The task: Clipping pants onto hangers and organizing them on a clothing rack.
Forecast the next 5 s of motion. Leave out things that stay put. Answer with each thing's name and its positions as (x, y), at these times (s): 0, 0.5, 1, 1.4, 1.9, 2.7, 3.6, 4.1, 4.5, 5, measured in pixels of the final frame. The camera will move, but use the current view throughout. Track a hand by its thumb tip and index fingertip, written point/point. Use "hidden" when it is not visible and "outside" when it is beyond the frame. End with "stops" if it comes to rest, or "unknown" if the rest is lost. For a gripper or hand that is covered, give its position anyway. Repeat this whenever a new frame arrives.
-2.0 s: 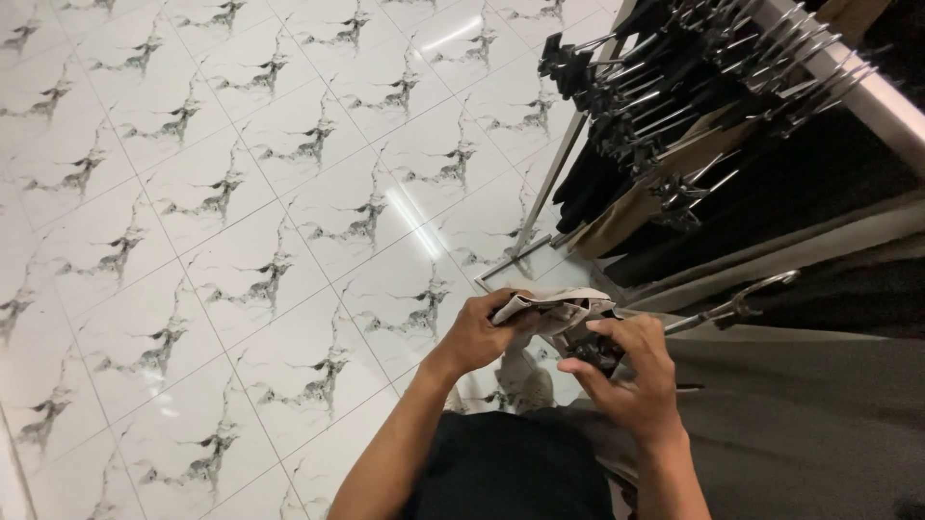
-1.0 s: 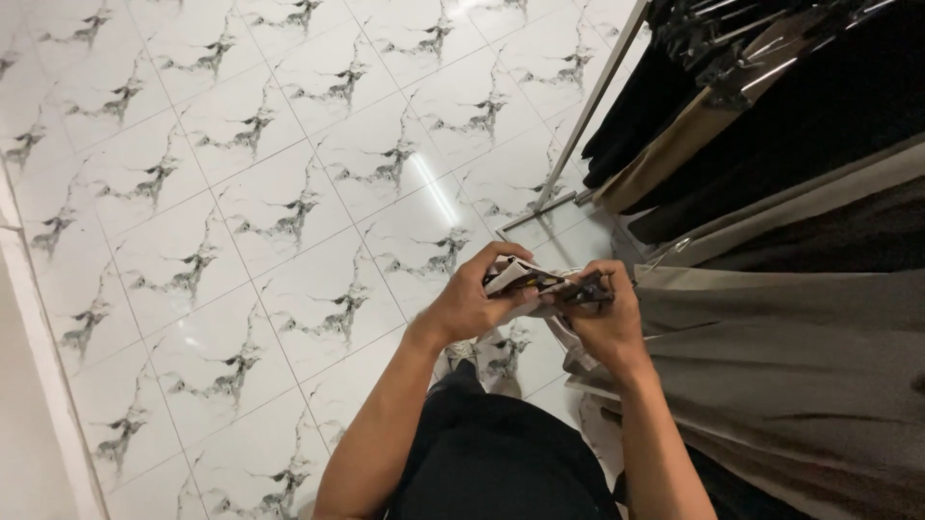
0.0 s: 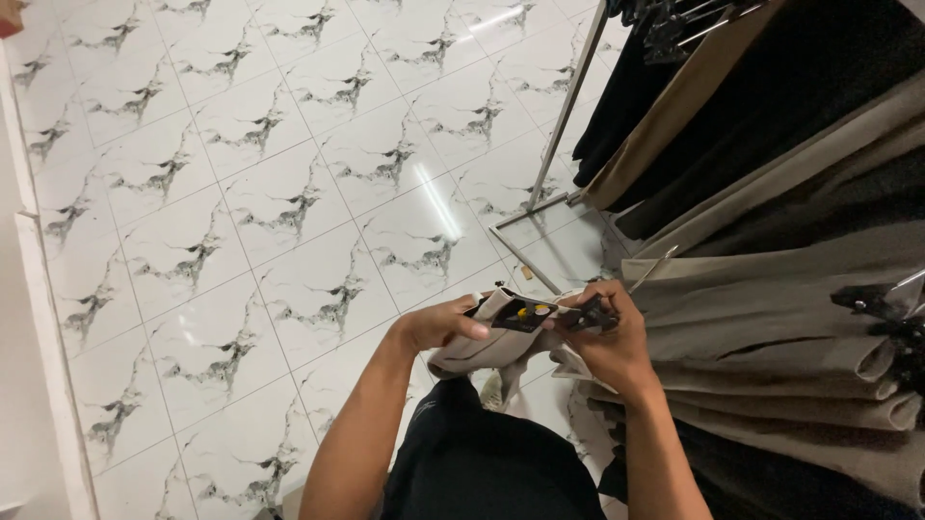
light beige pants: (503, 341) (498, 330) (493, 326) (497, 329) (521, 285) (448, 201) (435, 173) (439, 173) (432, 180) (430, 184)
black clip hanger with metal hook: (600, 313) (588, 311) (575, 317) (581, 304) (588, 265) (512, 182) (499, 159) (505, 164) (503, 166) (497, 173)
left hand: (482, 346)/(511, 323) (500, 287)/(492, 314) (502, 290)/(482, 277) (481, 254)/(476, 288) (520, 291)/(507, 252) (459, 167)/(450, 172) (436, 148)/(436, 134) (439, 157)/(443, 140) (440, 157)/(447, 142) (443, 145)/(447, 138)
right hand: (544, 316)/(576, 298) (547, 313)/(572, 291) (533, 326)/(548, 303) (541, 316)/(563, 293) (543, 274)/(572, 255) (478, 195)/(497, 171) (484, 160)/(493, 143) (480, 173)/(496, 149) (472, 170)/(483, 151) (464, 176)/(474, 155)

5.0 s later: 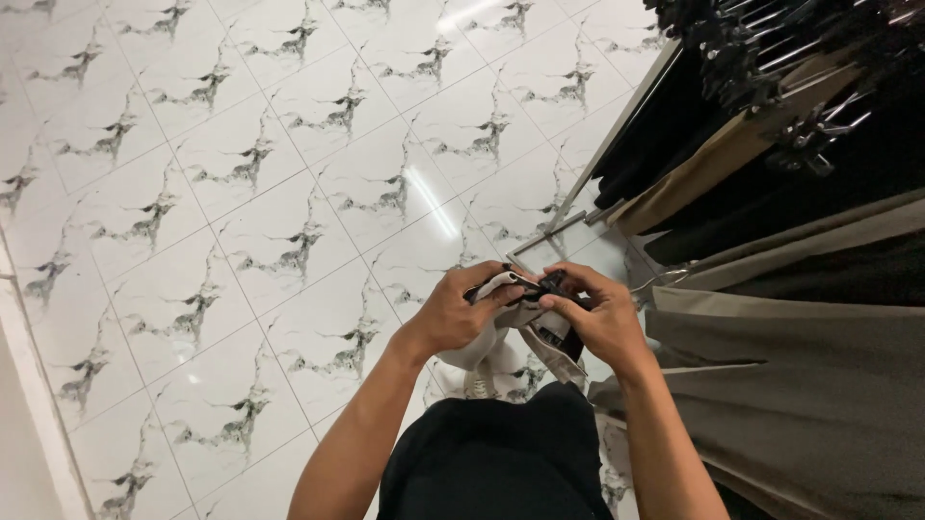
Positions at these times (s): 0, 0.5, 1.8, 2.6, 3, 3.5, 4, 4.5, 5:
light beige pants: (506, 321) (497, 312) (501, 312) (547, 274) (585, 280) (569, 288) (521, 306) (500, 297) (493, 303)
black clip hanger with metal hook: (578, 292) (563, 271) (574, 277) (557, 246) (554, 252) (543, 265) (508, 265) (485, 262) (475, 267)
left hand: (529, 290)/(534, 281) (508, 274)/(518, 262) (481, 285)/(496, 266) (436, 276)/(436, 259) (519, 308)/(520, 239) (540, 287)/(532, 277) (488, 284)/(488, 281) (465, 281)/(466, 282) (453, 286)/(463, 279)
right hand: (538, 297)/(546, 268) (670, 295)/(669, 278) (597, 283)/(605, 275) (654, 254)/(680, 236) (636, 251)/(662, 228) (625, 255)/(654, 235) (596, 282)/(617, 234) (596, 274)/(600, 241) (582, 293)/(589, 286)

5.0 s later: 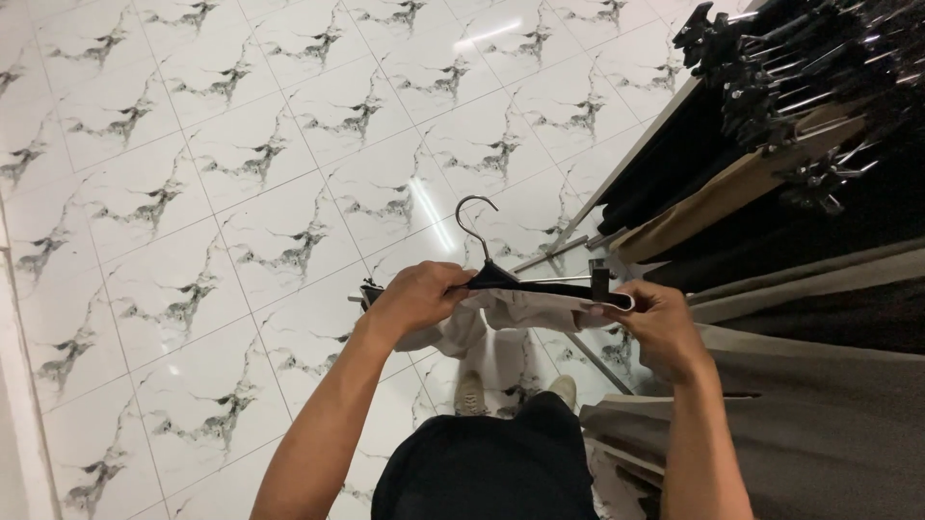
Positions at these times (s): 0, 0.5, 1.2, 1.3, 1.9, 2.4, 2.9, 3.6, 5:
light beige pants: (506, 312) (501, 320) (489, 320) (490, 318) (517, 346) (549, 389) (608, 483) outside (664, 470)
black clip hanger with metal hook: (491, 276) (481, 280) (473, 282) (469, 282) (480, 316) (496, 350) (548, 449) (586, 488) (623, 434)
left hand: (468, 292)/(477, 286) (458, 300)/(466, 294) (458, 306)/(462, 297) (456, 303)/(460, 291) (545, 307)/(551, 279) (568, 338)/(567, 312) (638, 430)/(627, 398) (678, 471)/(677, 441) (580, 462)/(561, 440)
right hand: (594, 309)/(601, 304) (589, 290)/(605, 278) (581, 285)/(579, 277) (572, 286)/(569, 278) (550, 317)/(548, 304) (577, 347)/(571, 333) (658, 438)/(653, 423) (694, 467)/(690, 464) (729, 430)/(743, 413)

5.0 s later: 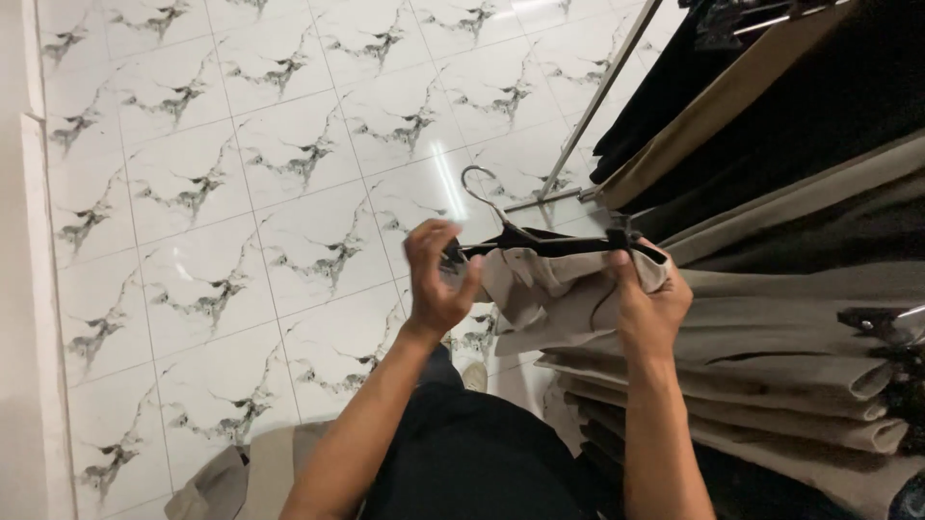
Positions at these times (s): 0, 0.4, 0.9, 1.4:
light beige pants: (556, 289) (570, 286) (560, 281) (534, 272)
black clip hanger with metal hook: (520, 240) (561, 227) (557, 224) (546, 218)
left hand: (477, 255)/(461, 226) (461, 243)/(450, 213) (477, 248)/(459, 218) (447, 231)/(429, 221)
right hand: (614, 251)/(632, 243) (690, 254)/(692, 250) (678, 253)/(684, 258) (644, 253)/(656, 231)

